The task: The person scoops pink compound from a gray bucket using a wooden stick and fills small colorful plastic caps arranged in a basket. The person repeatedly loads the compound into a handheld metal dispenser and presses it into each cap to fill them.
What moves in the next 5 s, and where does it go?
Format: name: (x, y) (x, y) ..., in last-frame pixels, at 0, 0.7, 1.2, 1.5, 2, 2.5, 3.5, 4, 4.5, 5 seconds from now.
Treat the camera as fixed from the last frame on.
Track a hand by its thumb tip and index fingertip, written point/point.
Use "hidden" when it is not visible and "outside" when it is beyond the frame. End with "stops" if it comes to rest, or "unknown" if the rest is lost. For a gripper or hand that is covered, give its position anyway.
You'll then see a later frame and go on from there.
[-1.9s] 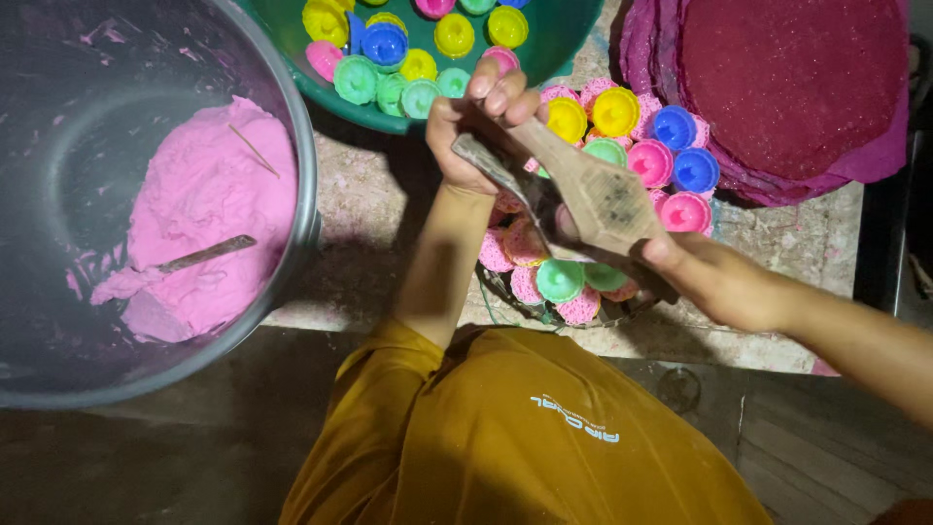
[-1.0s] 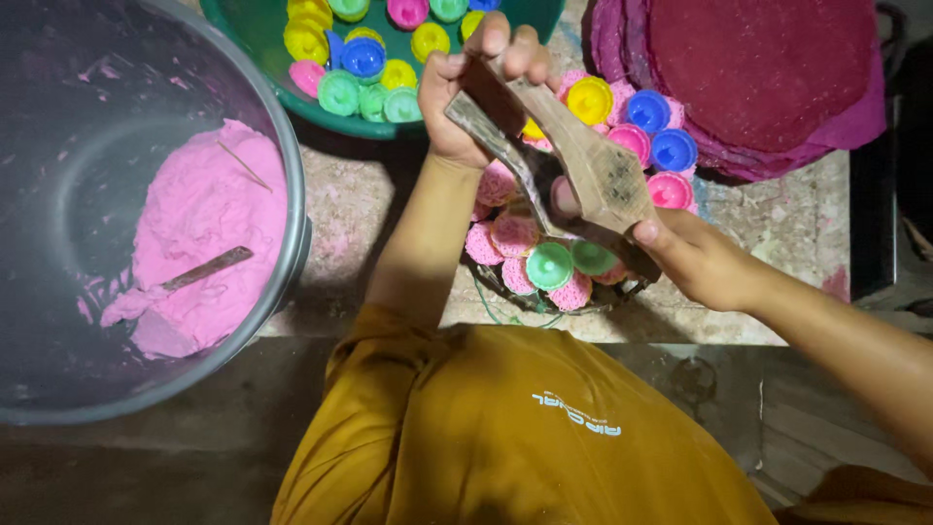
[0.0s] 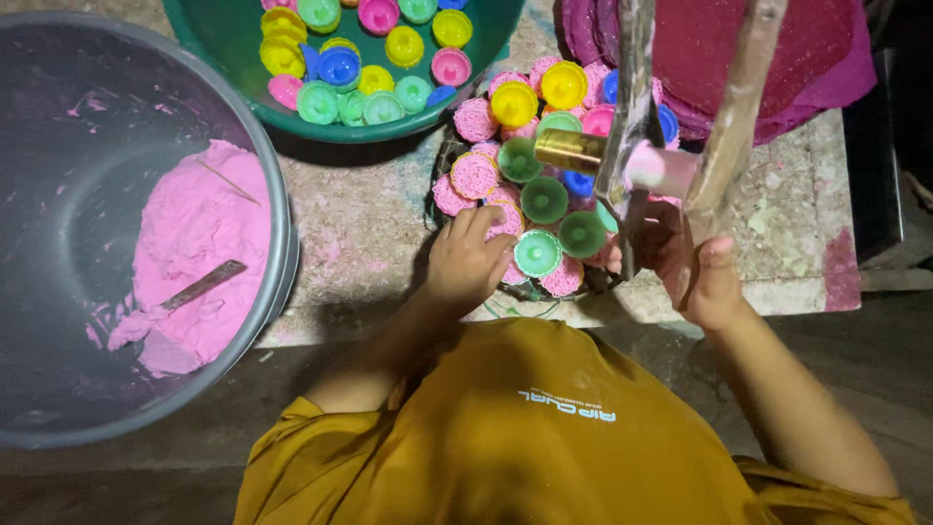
handheld wooden and metal press dispenser: (668, 172) (614, 202) (580, 133) (577, 102) (583, 98) (590, 71) (695, 103) (720, 249) (722, 254) (719, 264)
left hand: (508, 256)/(511, 245) (476, 112)/(529, 59) (441, 29)/(458, 27) (448, 1)/(465, 7) outside outside (542, 178)/(552, 118) (579, 66)/(625, 118) (611, 107)/(616, 145) (603, 126)/(611, 161)
right hand: (730, 246)/(633, 207) (698, 230)/(619, 247) (639, 158)/(643, 212) (624, 133)/(632, 184) (631, 130)/(638, 188) (632, 101)/(640, 159) (763, 157)/(710, 197) (782, 276)/(750, 342) (772, 294)/(769, 302) (771, 306)/(769, 306)

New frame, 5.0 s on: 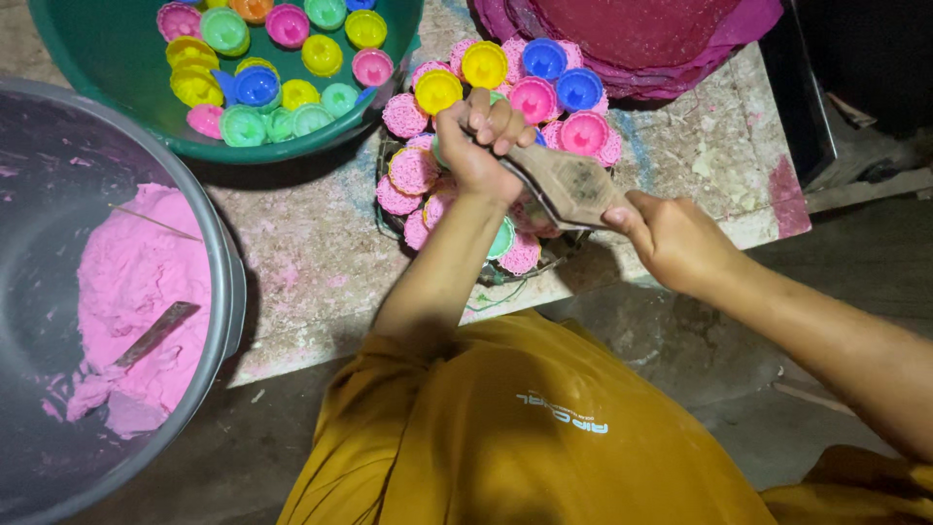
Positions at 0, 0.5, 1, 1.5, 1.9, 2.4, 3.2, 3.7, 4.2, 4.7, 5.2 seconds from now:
handheld wooden and metal press dispenser: (570, 188) (601, 184) (736, 152) outside (891, 497) outside outside outside outside outside outside
flat wooden scooping stick: (156, 335) (156, 335) (156, 335) (156, 335) (156, 335) (156, 335) hidden hidden (98, 334) outside outside
left hand: (462, 98)/(473, 124) (510, 123)/(541, 149) (596, 212)/(631, 151) outside (782, 516)/(786, 467) outside/(335, 499) outside outside outside outside outside
right hand: (609, 211)/(621, 215) (642, 215)/(658, 221) (773, 215)/(701, 220) outside outside (171, 444)/(91, 506) outside outside outside outside outside

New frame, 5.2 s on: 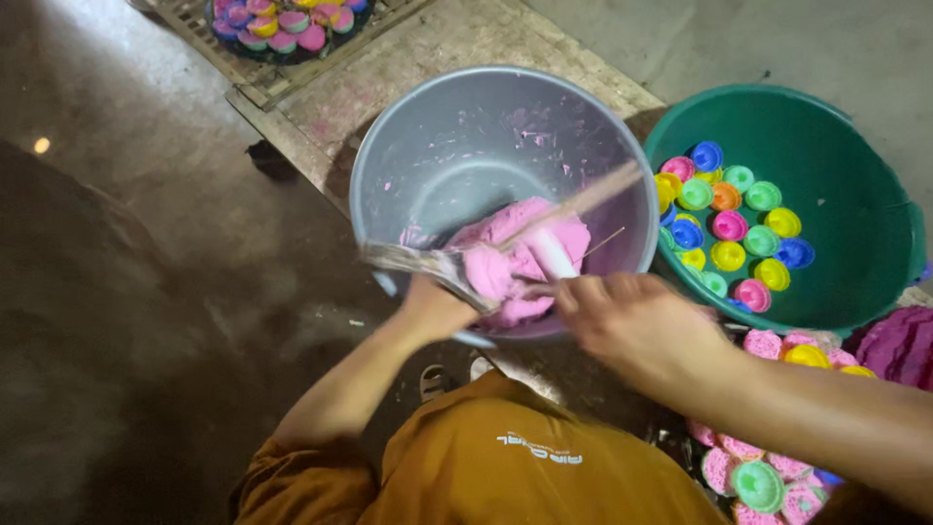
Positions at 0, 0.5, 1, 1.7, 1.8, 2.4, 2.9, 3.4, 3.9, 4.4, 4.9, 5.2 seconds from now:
handheld wooden and metal press dispenser: (478, 265) (468, 260) (441, 244) (376, 150) (386, 145) (528, 232) outside outside outside outside outside outside
flat wooden scooping stick: (536, 289) (505, 277) (483, 265) (471, 192) (465, 201) (488, 262) (512, 328) stops
left hand: (497, 288)/(493, 273) (484, 279)/(480, 234) (461, 254)/(453, 197) (400, 174)/(376, 124) (406, 165)/(387, 119) (493, 294)/(499, 299) outside/(812, 520) outside (844, 482)/(865, 455) (778, 409)/(793, 421) (773, 396)/(790, 413) (795, 393)/(810, 408)
right hand: (607, 327)/(581, 290) (540, 311)/(518, 275) (522, 295)/(503, 256) (465, 231)/(463, 193) (461, 220)/(457, 185) (627, 242)/(622, 171) outside outside outside outside outside outside

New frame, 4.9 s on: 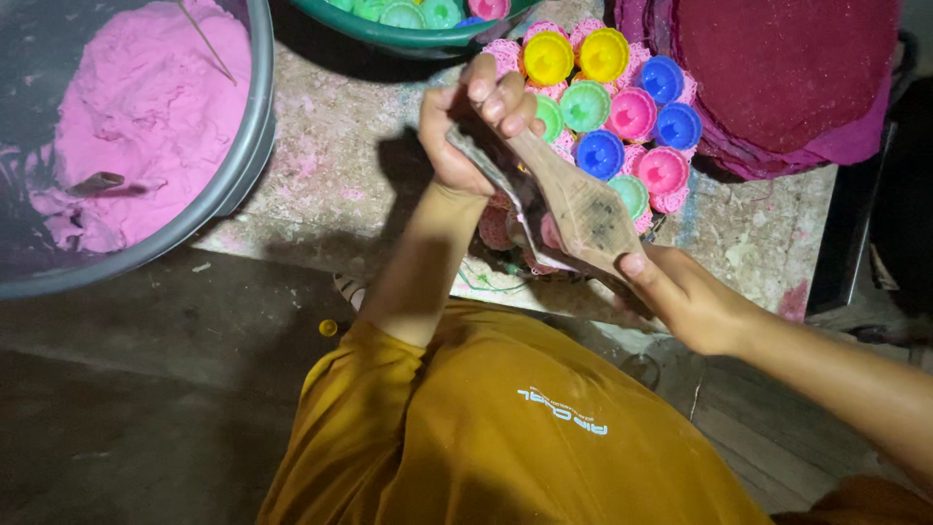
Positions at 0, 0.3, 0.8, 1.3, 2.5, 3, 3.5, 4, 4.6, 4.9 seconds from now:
handheld wooden and metal press dispenser: (577, 222) (592, 207) (595, 199) (610, 197) (641, 220) (666, 203) (679, 197) (668, 185) (652, 115) (627, 120)
left hand: (452, 90)/(475, 102) (471, 71)/(492, 82) (479, 61)/(502, 73) (499, 51)/(542, 49) (556, 65)/(567, 112) (597, 37)/(601, 90) (582, 179)/(602, 137) (629, 48)/(633, 49) outside/(568, 31) outside/(553, 32)
right hand: (633, 257)/(618, 283) (643, 244)/(635, 273) (646, 239)/(642, 281) (669, 235)/(646, 261) (677, 249)/(670, 288) (701, 237)/(693, 269) (722, 242)/(692, 258) (723, 196)/(680, 242) (695, 141)/(696, 164) (677, 144)/(670, 171)

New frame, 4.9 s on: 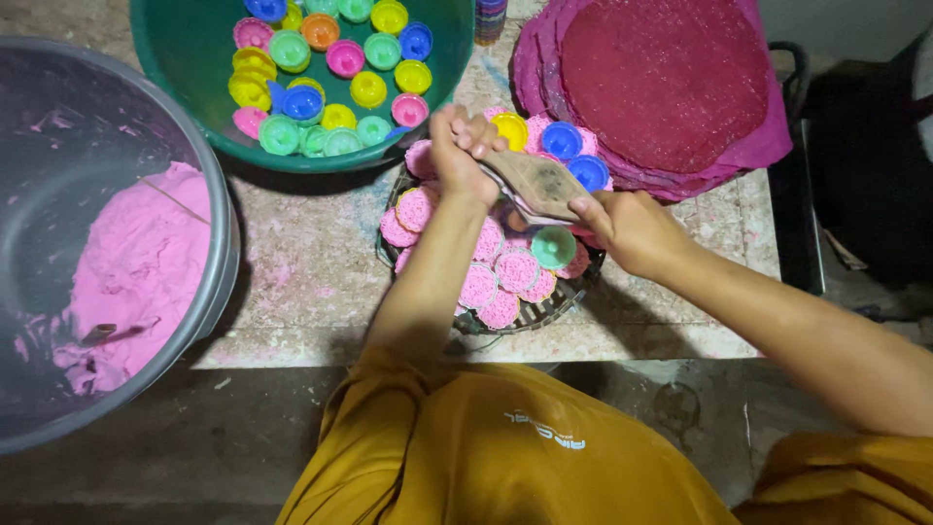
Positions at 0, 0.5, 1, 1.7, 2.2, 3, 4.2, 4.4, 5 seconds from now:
handheld wooden and metal press dispenser: (536, 187) (574, 169) (625, 148) outside outside outside outside outside outside
flat wooden scooping stick: (99, 334) (99, 334) (99, 334) (99, 334) hidden hidden hidden outside outside
left hand: (451, 105)/(457, 133) (500, 130)/(516, 145) (522, 220)/(524, 174) outside/(146, 519) outside outside outside outside outside
right hand: (578, 199)/(589, 219) (611, 190)/(618, 212) (648, 191)/(645, 194) (229, 524)/(272, 442) outside outside (23, 319)/(48, 306) outside outside

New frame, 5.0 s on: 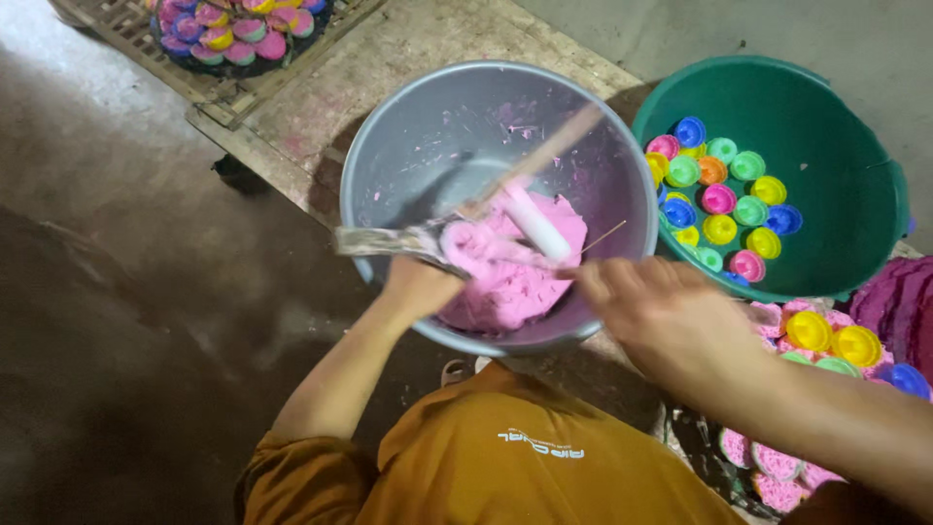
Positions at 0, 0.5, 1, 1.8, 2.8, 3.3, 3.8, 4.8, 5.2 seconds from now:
handheld wooden and metal press dispenser: (455, 233) (440, 188) (464, 195) (438, 196) (465, 244) (457, 229) (444, 217) (841, 520) outside
flat wooden scooping stick: (542, 264) (557, 257) (555, 210) (551, 242) (518, 271) (506, 244) (503, 281) (506, 303) (506, 303)
left hand: (479, 257)/(477, 240) (470, 217)/(460, 192) (489, 223)/(467, 169) (462, 203)/(447, 181) (480, 264)/(472, 213) (485, 248)/(481, 211) (446, 251)/(457, 258) outside outside
right hand: (627, 313)/(587, 271) (595, 292)/(580, 281) (580, 262)/(563, 229) (585, 276)/(567, 249) (553, 299)/(535, 277) (539, 275)/(527, 249) (535, 273)/(523, 222) outside outside

